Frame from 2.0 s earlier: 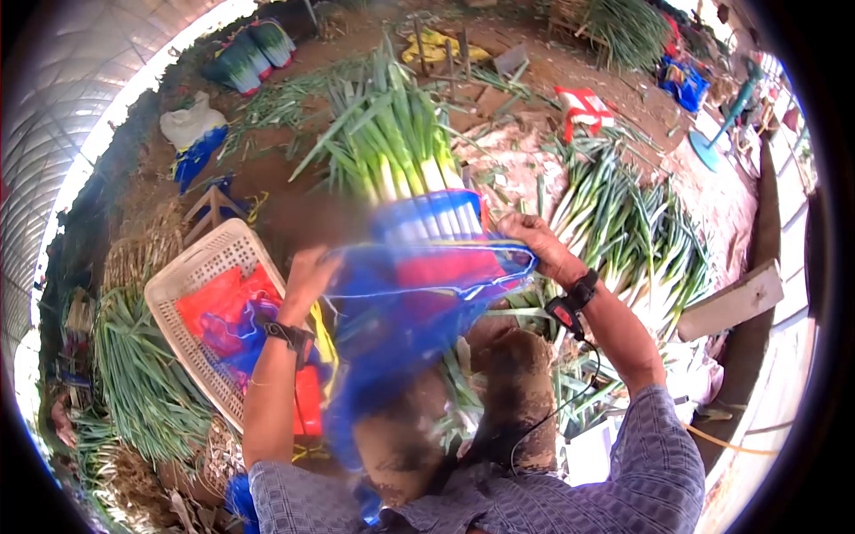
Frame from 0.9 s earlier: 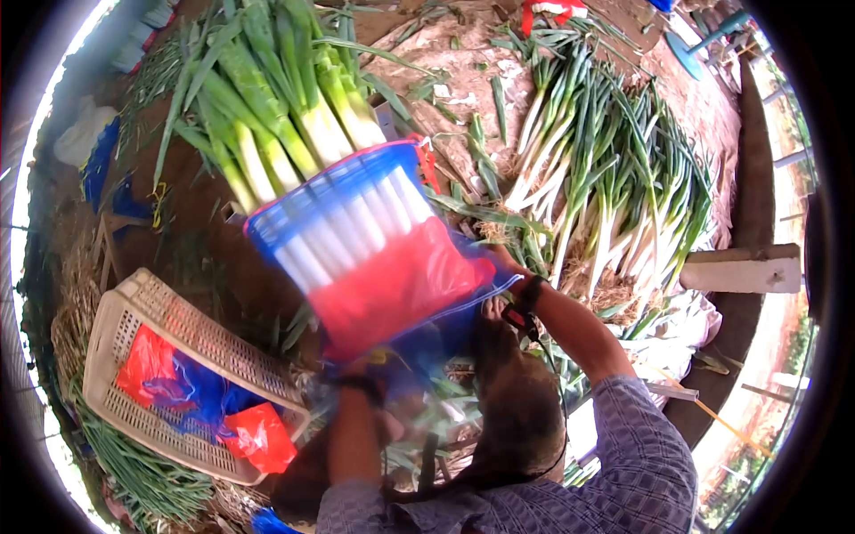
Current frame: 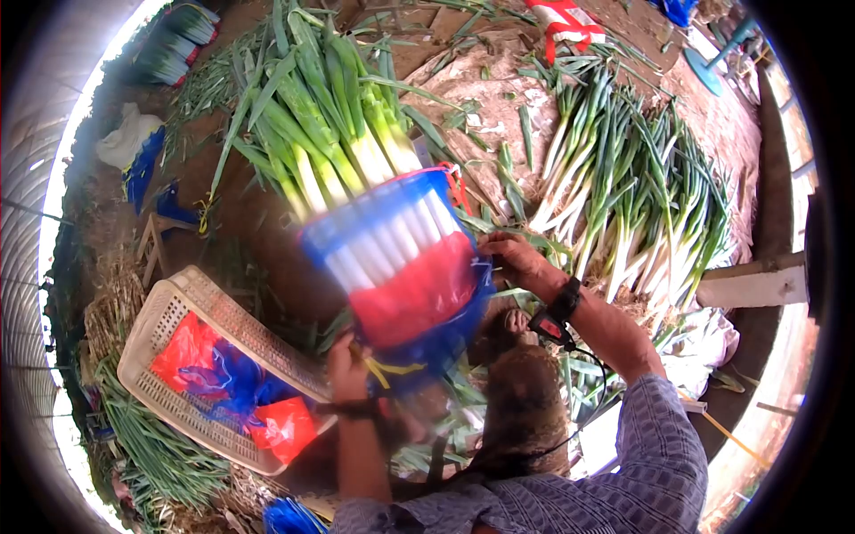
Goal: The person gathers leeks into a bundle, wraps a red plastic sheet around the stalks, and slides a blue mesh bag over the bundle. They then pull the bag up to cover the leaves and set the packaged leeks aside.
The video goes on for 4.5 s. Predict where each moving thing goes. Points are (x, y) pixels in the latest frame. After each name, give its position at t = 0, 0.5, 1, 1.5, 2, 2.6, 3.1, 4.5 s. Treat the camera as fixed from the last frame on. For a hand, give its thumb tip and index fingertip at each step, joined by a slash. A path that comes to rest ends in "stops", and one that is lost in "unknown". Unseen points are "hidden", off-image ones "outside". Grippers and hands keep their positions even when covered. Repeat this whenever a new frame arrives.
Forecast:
blue mesh bag: (427, 340) (424, 315) (419, 318) (408, 289) (413, 289) (413, 295) (412, 278) (404, 273)
left hand: (355, 340)/(350, 325) (332, 287)/(327, 283) (355, 315)/(347, 312) (321, 283)/(322, 274) (334, 276)/(329, 274) (340, 297)/(339, 288) (324, 271)/(320, 266) (323, 262)/(318, 265)
right hand: (482, 253)/(480, 249) (463, 225)/(459, 216) (476, 241)/(476, 236) (459, 199)/(449, 192) (456, 203)/(454, 202) (464, 223)/(456, 215) (448, 186)/(442, 179) (443, 184)/(439, 183)

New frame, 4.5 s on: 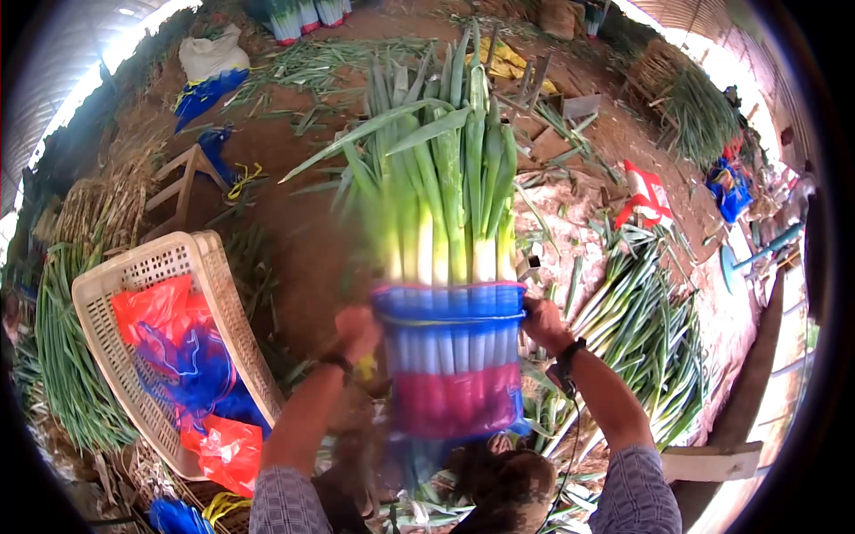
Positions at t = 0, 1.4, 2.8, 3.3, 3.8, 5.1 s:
leek bundle in red wrap: (448, 260) (443, 225) (432, 194) (430, 197) (436, 180) (445, 225)
left hand: (374, 324)/(367, 324) (323, 368)/(310, 366) (375, 121)/(376, 120) (396, 112)/(384, 120) (377, 132)/(367, 140) (447, 37)/(468, 40)
right hand: (521, 311)/(518, 307) (584, 430)/(590, 406) (440, 173)/(491, 148) (442, 165)/(493, 149) (414, 115)/(469, 98) (321, 123)/(312, 159)

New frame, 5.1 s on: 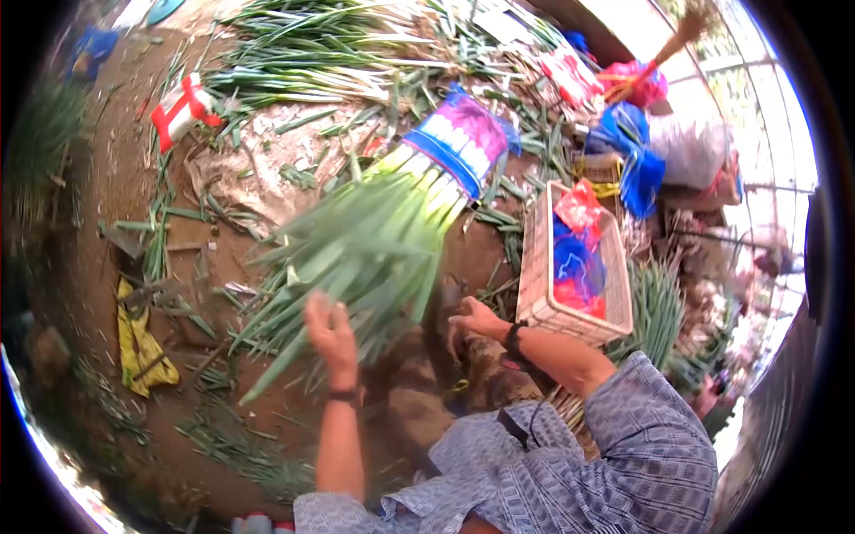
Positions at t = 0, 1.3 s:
left hand: (341, 306)/(318, 296) (455, 413)/(450, 403)
right hand: (449, 319)/(460, 304) (512, 400)/(510, 397)

